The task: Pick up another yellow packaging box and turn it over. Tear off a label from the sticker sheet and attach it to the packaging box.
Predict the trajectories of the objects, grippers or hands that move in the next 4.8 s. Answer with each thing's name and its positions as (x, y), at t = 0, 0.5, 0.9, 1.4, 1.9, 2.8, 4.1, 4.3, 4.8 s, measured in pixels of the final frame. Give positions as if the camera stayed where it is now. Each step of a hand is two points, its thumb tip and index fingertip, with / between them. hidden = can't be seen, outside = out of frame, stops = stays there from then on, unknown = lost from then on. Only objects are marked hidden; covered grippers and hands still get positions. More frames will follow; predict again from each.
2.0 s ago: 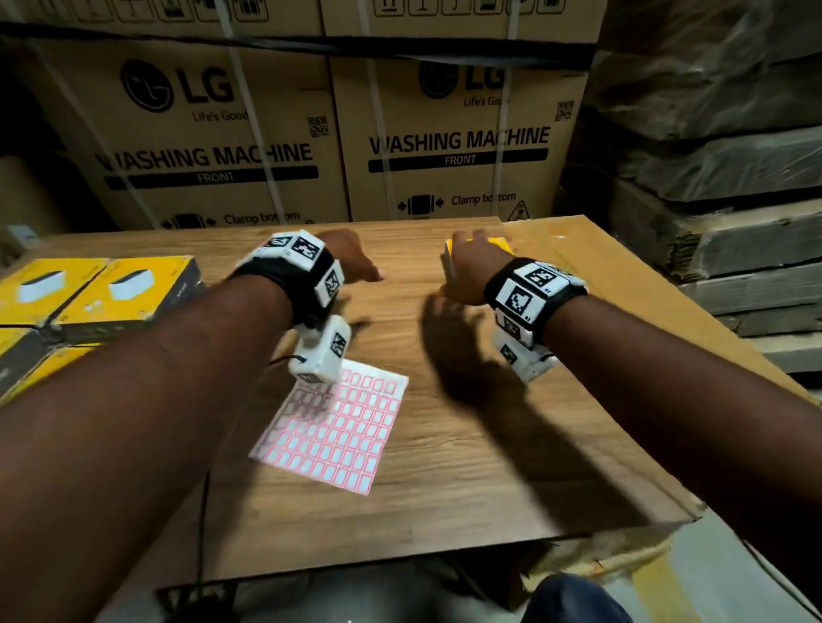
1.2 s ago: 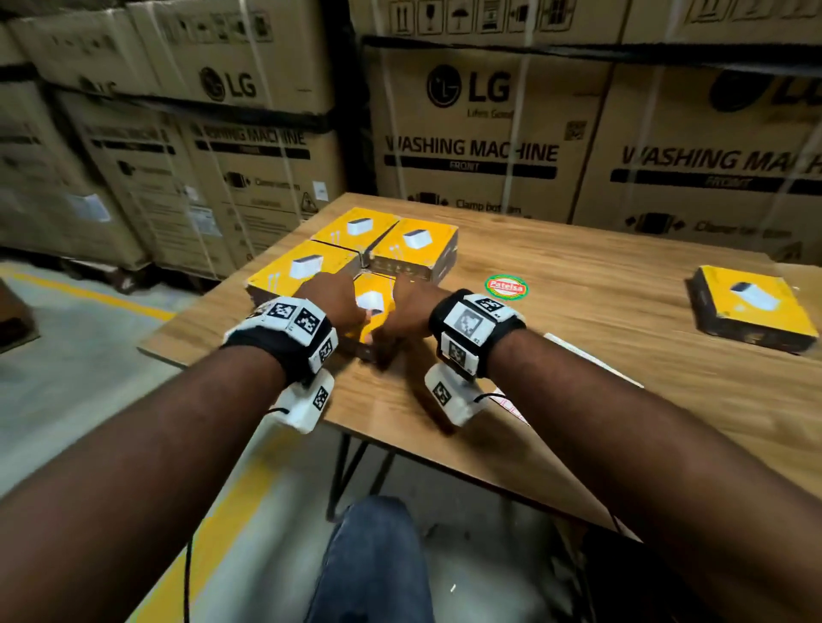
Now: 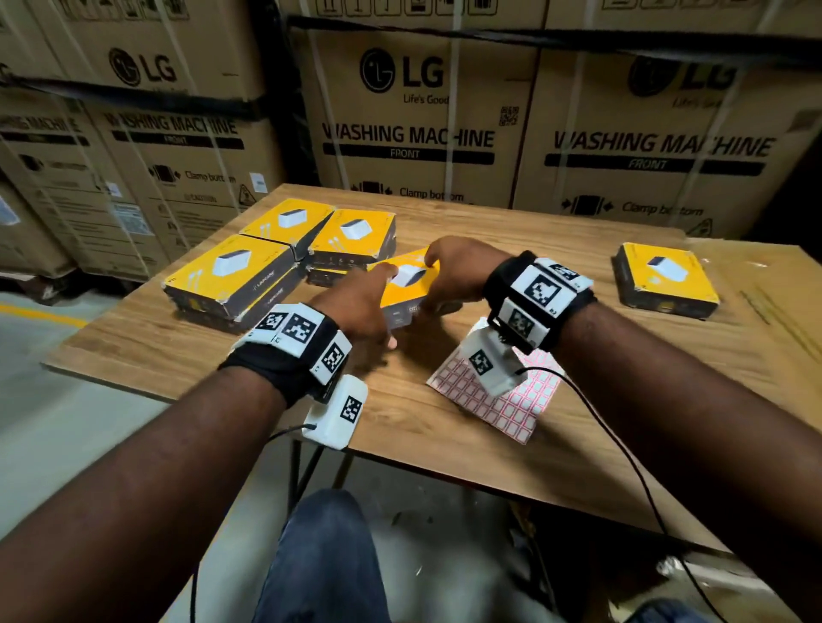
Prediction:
yellow packaging box: (408, 286) (497, 270) (500, 268) (494, 259) (495, 277) (489, 268) stops
red and white sticker sheet: (498, 389) (498, 389) (498, 389) (498, 389) (498, 389) (505, 366) (499, 368) (499, 371) (495, 375)
left hand: (393, 348)/(390, 270) (483, 255)/(469, 223) (485, 278)/(475, 265) (473, 291)/(461, 279) (469, 285)/(448, 271) (493, 313)/(476, 326) (474, 311)/(461, 326) (474, 314)/(459, 324) (475, 320)/(457, 327)
right hand: (422, 309)/(433, 274) (510, 231)/(533, 231) (511, 260)/(525, 245) (505, 289)/(528, 263) (513, 300)/(538, 286) (490, 313)/(495, 306) (483, 314)/(481, 310) (484, 318)/(477, 314) (483, 324)/(484, 317)

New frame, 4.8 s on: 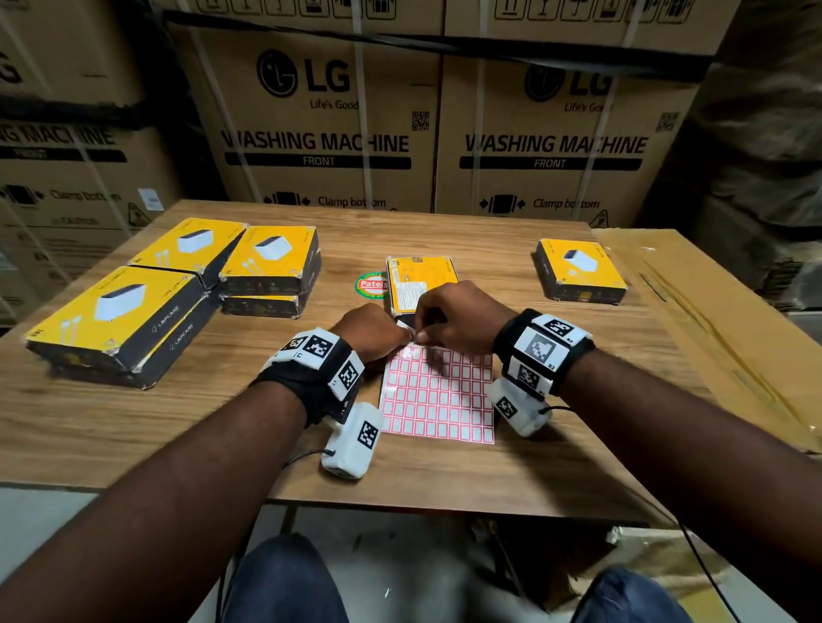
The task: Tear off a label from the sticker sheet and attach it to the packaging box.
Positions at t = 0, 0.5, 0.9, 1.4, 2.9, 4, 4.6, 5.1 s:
small red-bordered label: (415, 337) hidden hidden hidden (429, 312) hidden hidden (420, 319)
left hand: (411, 335)/(394, 345) (404, 323)/(391, 324) (409, 310)/(413, 289) (412, 317)/(414, 291) (410, 319)/(412, 293) stops
right hand: (420, 339)/(419, 331) (436, 326)/(436, 324) (434, 301)/(435, 300) (446, 304)/(427, 308) (432, 325)/(431, 292) (444, 310)/(431, 310) (424, 314)/(435, 303) (429, 314)/(435, 307)

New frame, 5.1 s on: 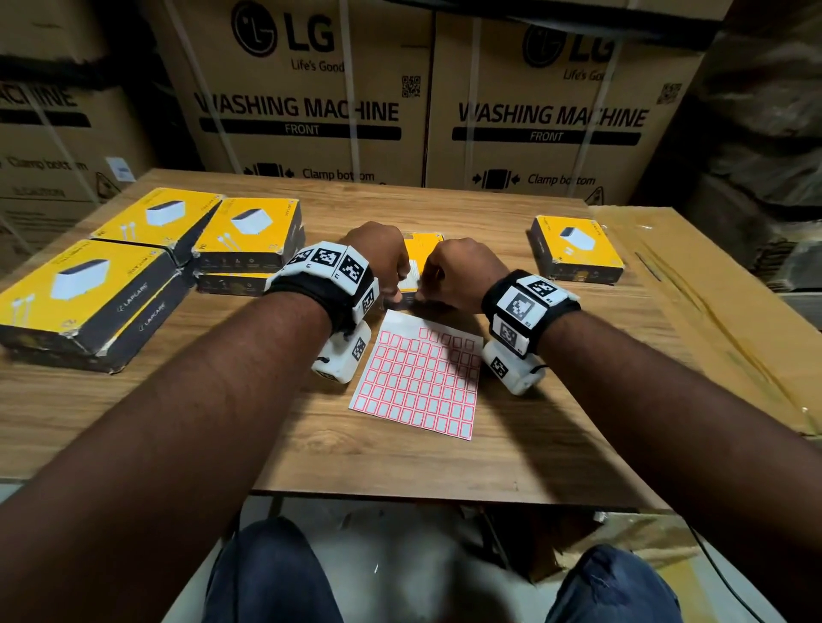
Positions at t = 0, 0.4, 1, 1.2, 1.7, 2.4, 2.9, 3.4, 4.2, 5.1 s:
yellow packaging box: (416, 266) (417, 265) (413, 265) (412, 268) (415, 266) (425, 264) (420, 265) (429, 265) (429, 251) (405, 252)
left hand: (395, 300)/(401, 273) (395, 300)/(402, 274) (394, 299)/(401, 273) (394, 299)/(402, 274) (396, 301)/(403, 273) (430, 281)/(403, 267) (410, 278)/(403, 266) (411, 291)/(408, 270) (407, 253)/(407, 273) (379, 227)/(376, 246)
right hand: (419, 293)/(426, 286) (416, 294)/(427, 280) (416, 304)/(427, 268) (422, 301)/(425, 268) (417, 288)/(424, 272) (437, 307)/(431, 271) (417, 306)/(430, 271) (437, 307)/(436, 269) (415, 286)/(457, 232) (425, 272)/(423, 231)

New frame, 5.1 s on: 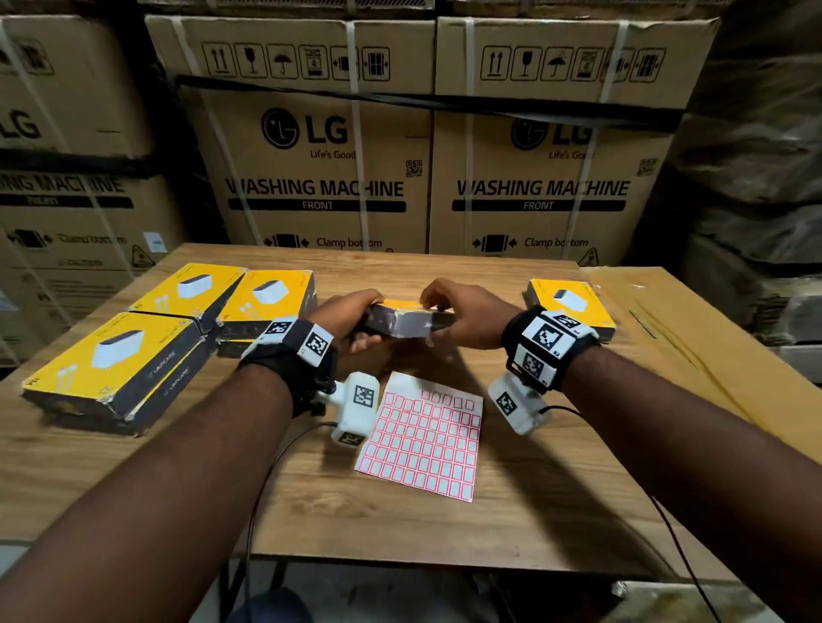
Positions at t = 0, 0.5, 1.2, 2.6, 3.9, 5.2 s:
yellow packaging box: (407, 320) (439, 326) (441, 328) stops
red and white sticker sheet: (423, 435) (423, 435) (436, 439) (452, 446) (448, 453) (448, 453)
small red-bordered label: hidden hidden hidden (429, 397) (446, 354) (443, 358)
left hand: (384, 297)/(381, 313) (412, 326)/(407, 345) (423, 382)/(415, 392) (415, 394)/(405, 399) (420, 361)/(429, 336) (423, 364)/(436, 329)
right hand: (426, 338)/(424, 300) (454, 363)/(444, 325) (435, 393)/(437, 375) (432, 393)/(435, 385) (457, 346)/(444, 350) (440, 360)/(450, 341)

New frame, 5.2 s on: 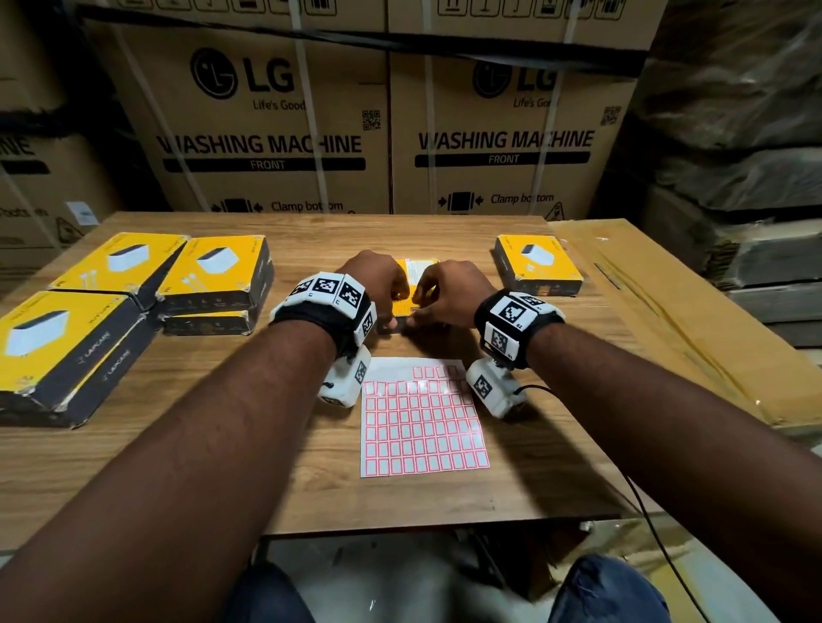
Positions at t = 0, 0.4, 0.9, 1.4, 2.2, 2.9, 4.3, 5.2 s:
yellow packaging box: (412, 289) (410, 288) (411, 288) (412, 289) (421, 288) (418, 289) (423, 262) (499, 280)
small red-bordered label: (411, 320) (412, 319) hidden hidden hidden hidden (427, 218) hidden
left hand: (391, 328)/(403, 290) (392, 328)/(403, 289) (392, 328)/(404, 292) (393, 330)/(404, 296) (416, 309)/(403, 297) (426, 322)/(407, 296) (398, 252)/(387, 231) (492, 283)/(488, 289)
right hand: (408, 323)/(418, 302) (413, 324)/(419, 301) (410, 314)/(422, 295) (408, 308)/(425, 293) (423, 315)/(429, 295) (428, 330)/(428, 291) (429, 259)/(445, 233) (519, 268)/(544, 260)

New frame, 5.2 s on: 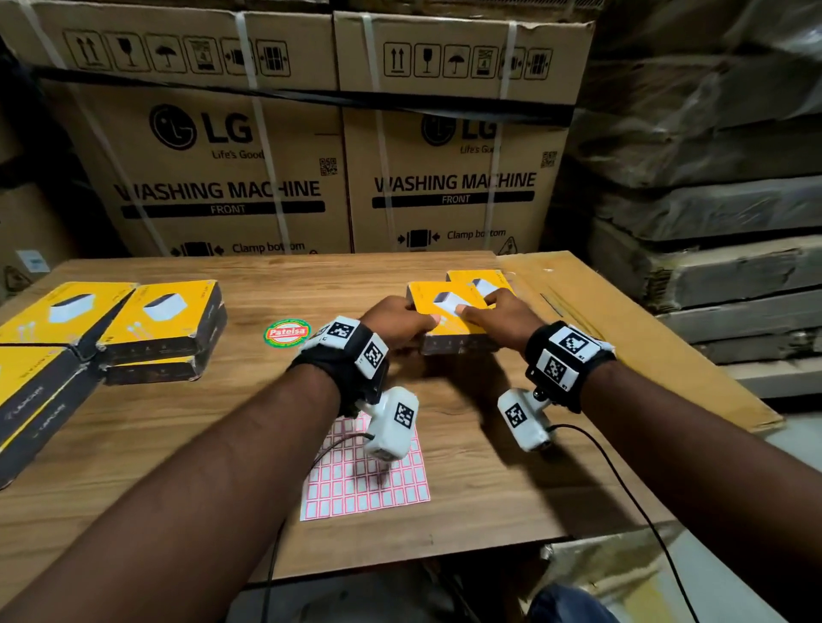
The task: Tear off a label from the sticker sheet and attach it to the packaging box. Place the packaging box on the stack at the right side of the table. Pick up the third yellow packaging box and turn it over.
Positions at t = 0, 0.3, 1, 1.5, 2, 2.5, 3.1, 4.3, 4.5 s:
yellow packaging box: (450, 313) (477, 285) (482, 279) (482, 280) (492, 275) stops
yellow packaging box: (26, 382) (26, 382) (26, 382) (26, 382) (26, 382) (26, 382) outside (111, 325) (243, 318)
left hand: (436, 319)/(433, 324) (478, 303)/(473, 301) (480, 294)/(474, 286) (478, 298)/(470, 286) (386, 301)/(365, 273) (100, 353)/(67, 328) outside (202, 243)/(193, 274) (281, 295)/(267, 279)
right hand: (460, 303)/(486, 294) (495, 278)/(514, 277) (496, 276)/(516, 273) (496, 277)/(516, 275) (417, 265)/(430, 247) (118, 348)/(146, 316) outside/(20, 394) (236, 290)/(261, 272) (298, 277)/(323, 271)

